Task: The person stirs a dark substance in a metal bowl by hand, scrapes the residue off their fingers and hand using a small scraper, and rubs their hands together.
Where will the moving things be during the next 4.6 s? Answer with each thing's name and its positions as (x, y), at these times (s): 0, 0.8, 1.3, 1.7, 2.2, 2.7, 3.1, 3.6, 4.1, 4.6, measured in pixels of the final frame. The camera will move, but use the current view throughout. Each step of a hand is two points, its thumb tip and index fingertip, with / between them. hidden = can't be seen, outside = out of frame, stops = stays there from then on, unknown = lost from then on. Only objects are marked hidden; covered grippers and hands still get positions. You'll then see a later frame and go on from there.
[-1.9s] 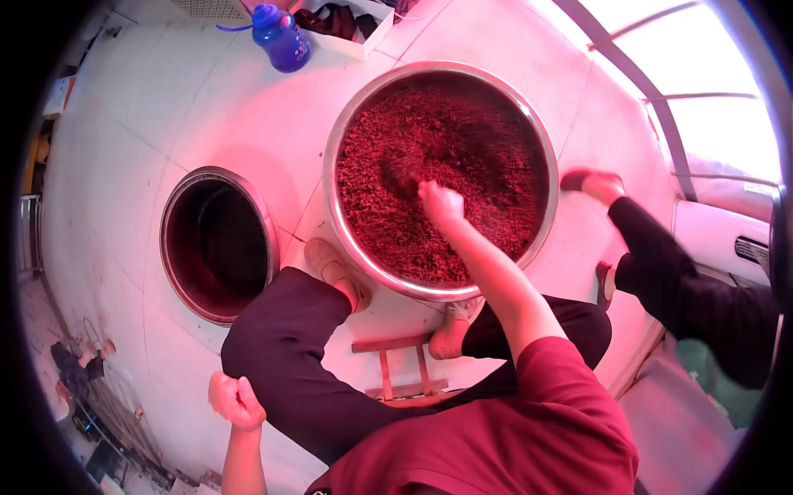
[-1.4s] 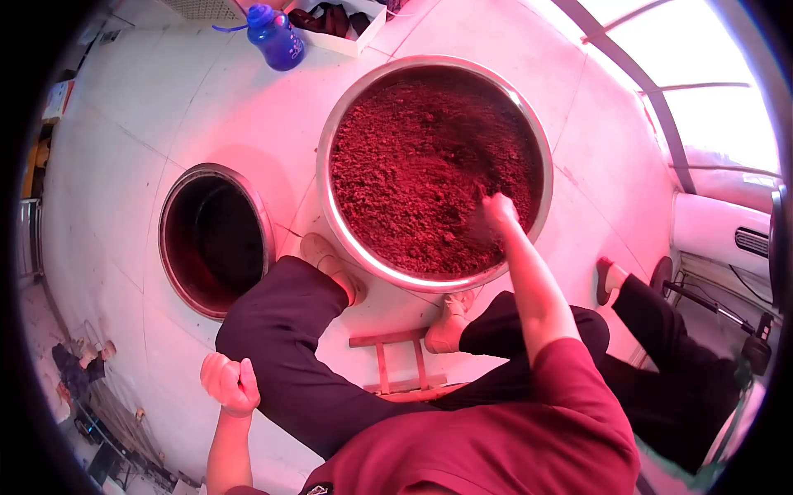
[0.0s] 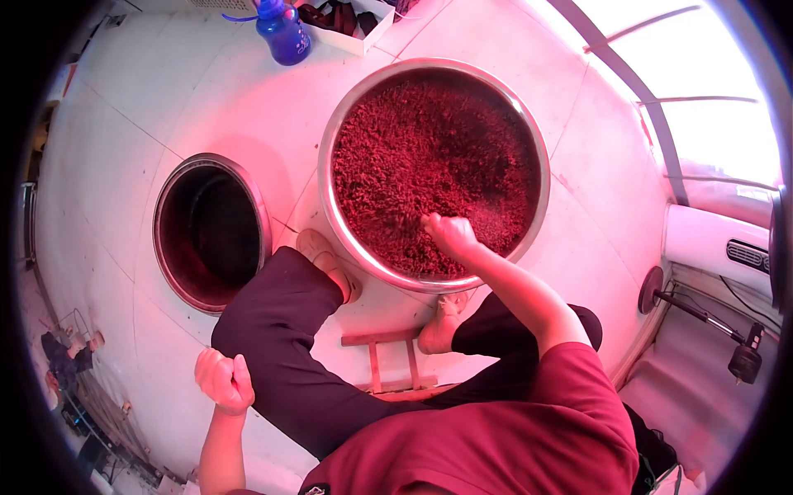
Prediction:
wooden-handled metal scraper: (424, 220) (483, 193) (450, 203) (485, 239) (481, 198) (418, 185) (481, 143) (401, 182) (489, 155) (420, 209)
right hand: (424, 227)/(435, 227) (481, 196)/(487, 198) (452, 209)/(458, 211) (486, 243)/(494, 243) (476, 200)/(487, 216) (421, 180)/(422, 192) (478, 150)/(484, 162) (398, 193)/(409, 192) (485, 160)/(495, 166) (420, 216)/(432, 214)

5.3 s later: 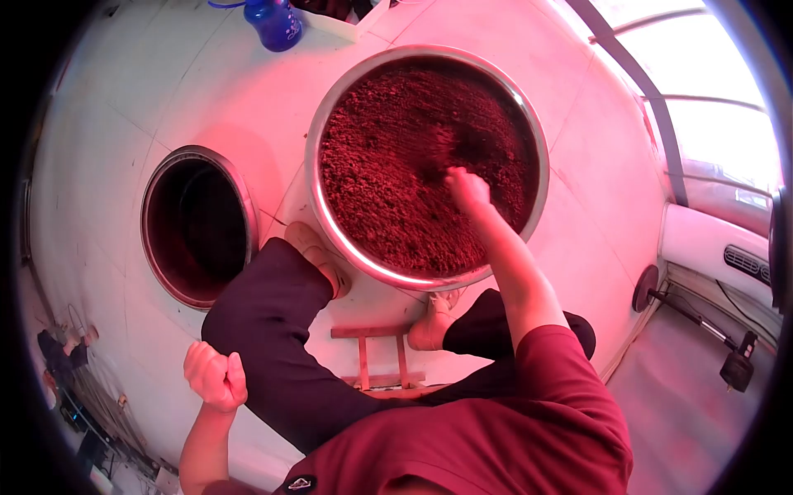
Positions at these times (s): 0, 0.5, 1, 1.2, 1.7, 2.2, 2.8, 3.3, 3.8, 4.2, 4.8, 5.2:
wooden-handled metal scraper: (447, 173) (465, 193) (490, 223) (448, 224) (425, 215) (467, 146) (477, 199) (499, 246) (517, 282) (510, 250) (467, 264) (486, 267)
left hand: (228, 351)/(223, 374) (228, 357)/(224, 380) (224, 352)/(220, 374) (233, 351)/(227, 377) (224, 355)/(217, 380) (219, 354)/(211, 375) (215, 358)/(211, 380) (220, 365)/(217, 389) (217, 367)/(214, 392) (212, 367)/(210, 390) (210, 363)/(210, 383) (226, 353)/(221, 372)
right hand: (446, 179)/(454, 174) (465, 201)/(473, 202) (490, 230)/(497, 231) (452, 229)/(460, 234) (424, 222)/(433, 221) (466, 152)/(477, 154) (477, 201)/(486, 207) (503, 248)/(504, 265) (522, 278)/(526, 292) (524, 270)/(516, 250) (476, 268)/(479, 269) (481, 285)/(487, 280)

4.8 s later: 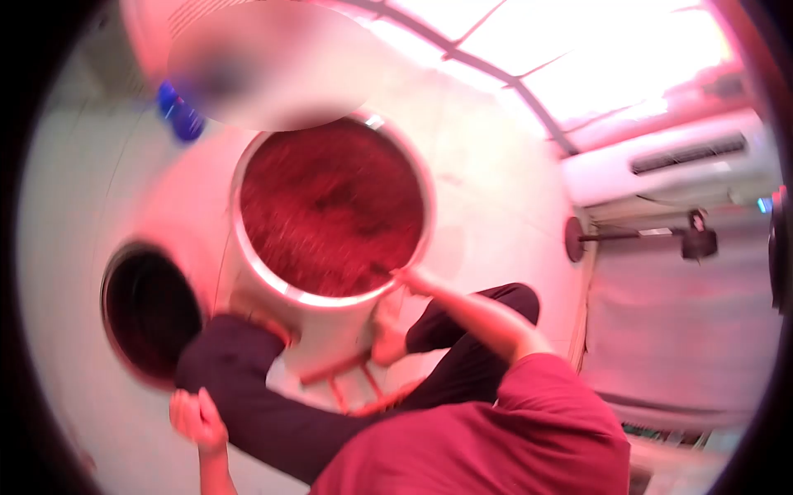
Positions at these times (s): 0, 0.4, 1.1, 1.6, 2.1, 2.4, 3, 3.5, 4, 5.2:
wooden-handled metal scraper: (389, 273) (405, 267) (420, 271) (411, 275) (400, 289) (383, 278) (361, 288) (348, 403) (362, 423) (372, 436)
large steel bowl of dark granules: (332, 205) (332, 205) (332, 205) (332, 205) (332, 205) (332, 205) (334, 221) (340, 332) (349, 354) (354, 372)
empty dark metal pot: (154, 313) (154, 313) (154, 313) (154, 313) (154, 313) (154, 313) (157, 326) (190, 442) (224, 492) outside
left hand: (194, 389)/(199, 411) (206, 360)/(205, 384) (223, 339)/(217, 352) (228, 359)/(218, 343) unknown
right hand: (398, 272)/(401, 274) (406, 283)/(411, 278) (419, 281)/(418, 287) (410, 286)/(417, 299) (399, 300)/(402, 311) (380, 291)/(379, 293) (358, 302)/(355, 301) (349, 414)/(349, 419) (363, 433)/(359, 432) (370, 446)/(369, 445)

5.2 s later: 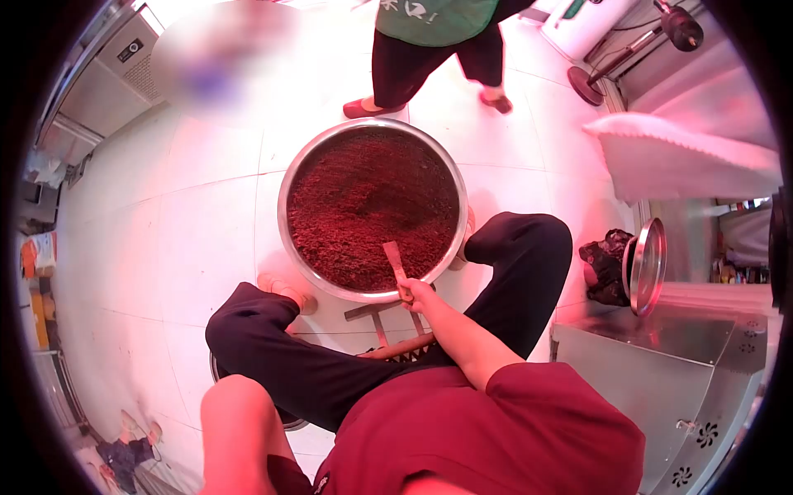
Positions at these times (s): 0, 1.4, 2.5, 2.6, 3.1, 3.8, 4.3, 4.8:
wooden-handled metal scraper: (398, 266) (381, 228) (399, 232) (384, 216) (363, 210) (258, 171) (256, 186) (252, 198)
large steel bowl of dark granules: (373, 210) (356, 192) stops
right hand: (399, 280)/(399, 282) (386, 234)/(389, 241) (400, 233)/(408, 246) (394, 221)/(393, 231) (365, 218)/(347, 228) (359, 162)/(365, 164) (332, 207)/(335, 203) (339, 172)/(343, 168)

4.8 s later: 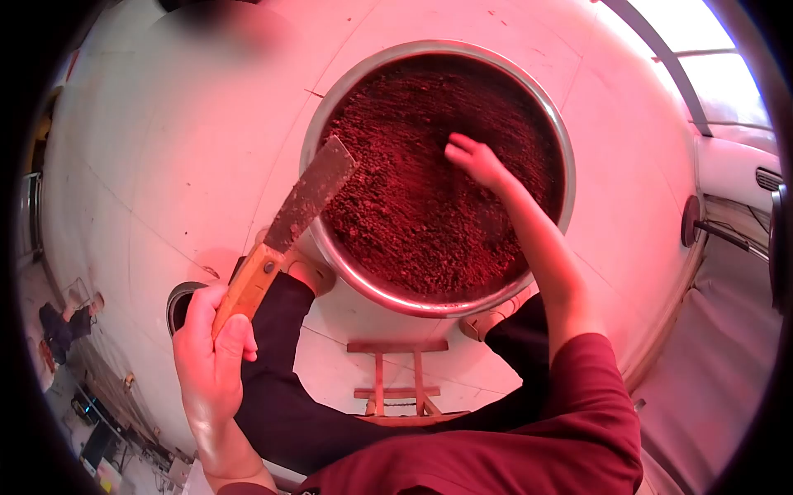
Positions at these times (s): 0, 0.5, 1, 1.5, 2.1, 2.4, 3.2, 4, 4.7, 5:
wooden-handled metal scraper: (279, 241) (282, 240) (284, 247) (299, 265) (288, 253) (282, 246) (228, 260) (250, 244) (248, 254) (256, 239)
left hand: (235, 310)/(238, 298) (237, 309)/(238, 299) (242, 310)/(240, 300) (254, 334)/(251, 319) (245, 313)/(240, 303) (238, 305)/(236, 299) (191, 325)/(201, 312) (205, 313)/(212, 302) (205, 319)/(211, 305) (211, 303)/(219, 297)
right hand: (445, 152)/(451, 137) (388, 201)/(394, 182) (435, 144)/(448, 127) (467, 245)/(465, 215) (394, 137)/(424, 118) (468, 145)/(459, 137) (413, 251)/(396, 236) (420, 194)/(423, 158) (436, 233)/(424, 221) (424, 155)/(420, 145)

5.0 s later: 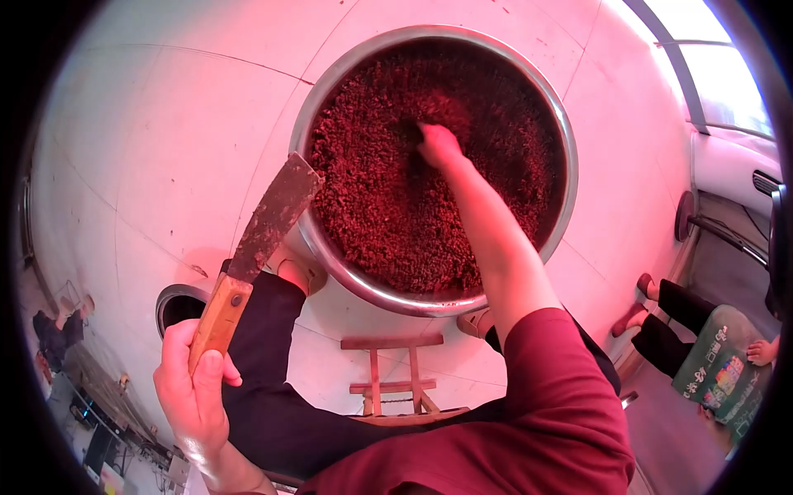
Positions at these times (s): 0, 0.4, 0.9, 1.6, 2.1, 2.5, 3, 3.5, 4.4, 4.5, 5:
wooden-handled metal scraper: (247, 266) (235, 289) (249, 288) (238, 295) (233, 296) (254, 272) (430, 227) (470, 368) (475, 335) (478, 346) (474, 299)
left hand: (205, 347)/(211, 332) (199, 370)/(203, 348) (212, 363)/(216, 346) (205, 375)/(207, 351) (199, 369)/(203, 348) (211, 349)/(213, 327) (368, 273)/(371, 278) (473, 390)/(467, 379) (460, 363)/(440, 374) (451, 371)/(431, 381) (460, 336)/(443, 339)
right hand: (420, 147)/(417, 135) (467, 209)/(464, 174) (417, 191)/(419, 188) (478, 181)/(497, 157) (443, 197)/(453, 174) (366, 214)/(375, 178) (517, 198)/(468, 179) (525, 301)/(450, 281) (519, 215)/(485, 246) (541, 197)/(509, 223) (476, 265)/(486, 207)

